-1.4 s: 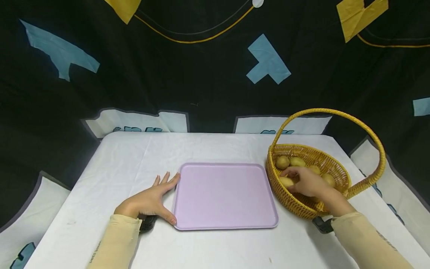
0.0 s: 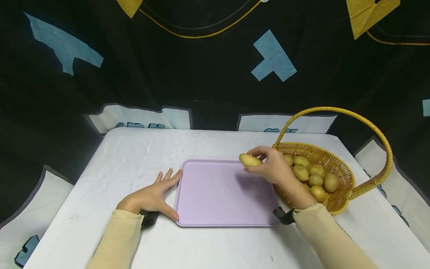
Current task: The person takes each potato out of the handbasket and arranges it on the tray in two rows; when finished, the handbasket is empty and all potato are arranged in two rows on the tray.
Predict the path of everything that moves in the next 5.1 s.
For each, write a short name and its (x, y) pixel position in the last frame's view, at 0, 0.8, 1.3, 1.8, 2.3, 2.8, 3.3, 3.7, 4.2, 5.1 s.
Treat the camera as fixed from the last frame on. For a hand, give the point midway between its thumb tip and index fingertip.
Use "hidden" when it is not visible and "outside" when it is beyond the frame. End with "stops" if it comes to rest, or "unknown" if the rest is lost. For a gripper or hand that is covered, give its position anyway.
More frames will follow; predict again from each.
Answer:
oblong pale yellow potato: (250, 160) (199, 168) stops
right hand: (241, 161) (192, 170) (188, 168) (188, 168) (200, 164) (234, 159) (276, 156) (285, 165) (291, 169) (286, 175)

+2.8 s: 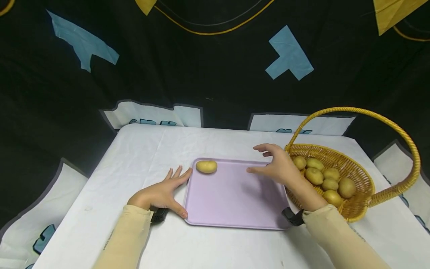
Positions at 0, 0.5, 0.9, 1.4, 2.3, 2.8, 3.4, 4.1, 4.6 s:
round yellow potato: (314, 176) (314, 176) (314, 176) (313, 175) (309, 177) (310, 175) (306, 166) (275, 166) (248, 169)
right hand: (245, 159) (290, 157) (299, 166) (304, 172) (298, 177) (298, 174) (295, 164) (266, 166) (239, 171)

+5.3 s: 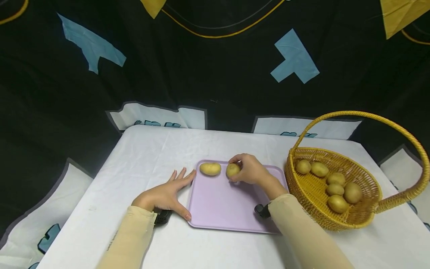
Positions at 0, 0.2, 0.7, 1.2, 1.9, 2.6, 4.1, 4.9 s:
right hand: (225, 171) (224, 170) (223, 170) (229, 169) (258, 172) (292, 170) stops

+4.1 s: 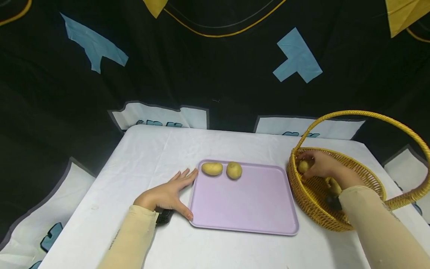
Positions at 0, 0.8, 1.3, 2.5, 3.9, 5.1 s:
round yellow potato: (304, 166) (302, 167) (303, 167) (307, 157) (255, 173) (253, 173)
right hand: (293, 168) (292, 171) (292, 170) (295, 156) (247, 171) (244, 170)

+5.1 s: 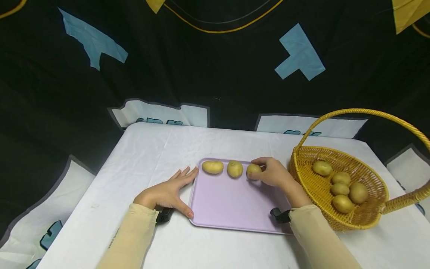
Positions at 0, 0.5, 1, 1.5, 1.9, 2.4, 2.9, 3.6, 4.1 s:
round yellow potato: (343, 203) (343, 203) (343, 203) (343, 203) (340, 201) (336, 201) (332, 202) (330, 199) (320, 177)
right hand: (244, 168) (256, 163) (295, 171) (325, 193) (322, 198) (322, 201) (320, 202) (317, 196) (307, 175)

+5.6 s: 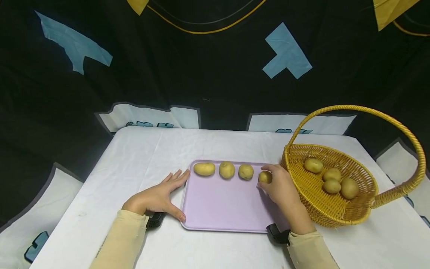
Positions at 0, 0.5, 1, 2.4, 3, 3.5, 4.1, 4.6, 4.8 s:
round yellow potato: (332, 186) (332, 186) hidden (328, 195) (327, 190) (307, 177) (246, 185) (208, 200) (203, 202)
right hand: (255, 176) (257, 174) (292, 167) (312, 194) (312, 187) (291, 175) (234, 185) (198, 201) (194, 201)

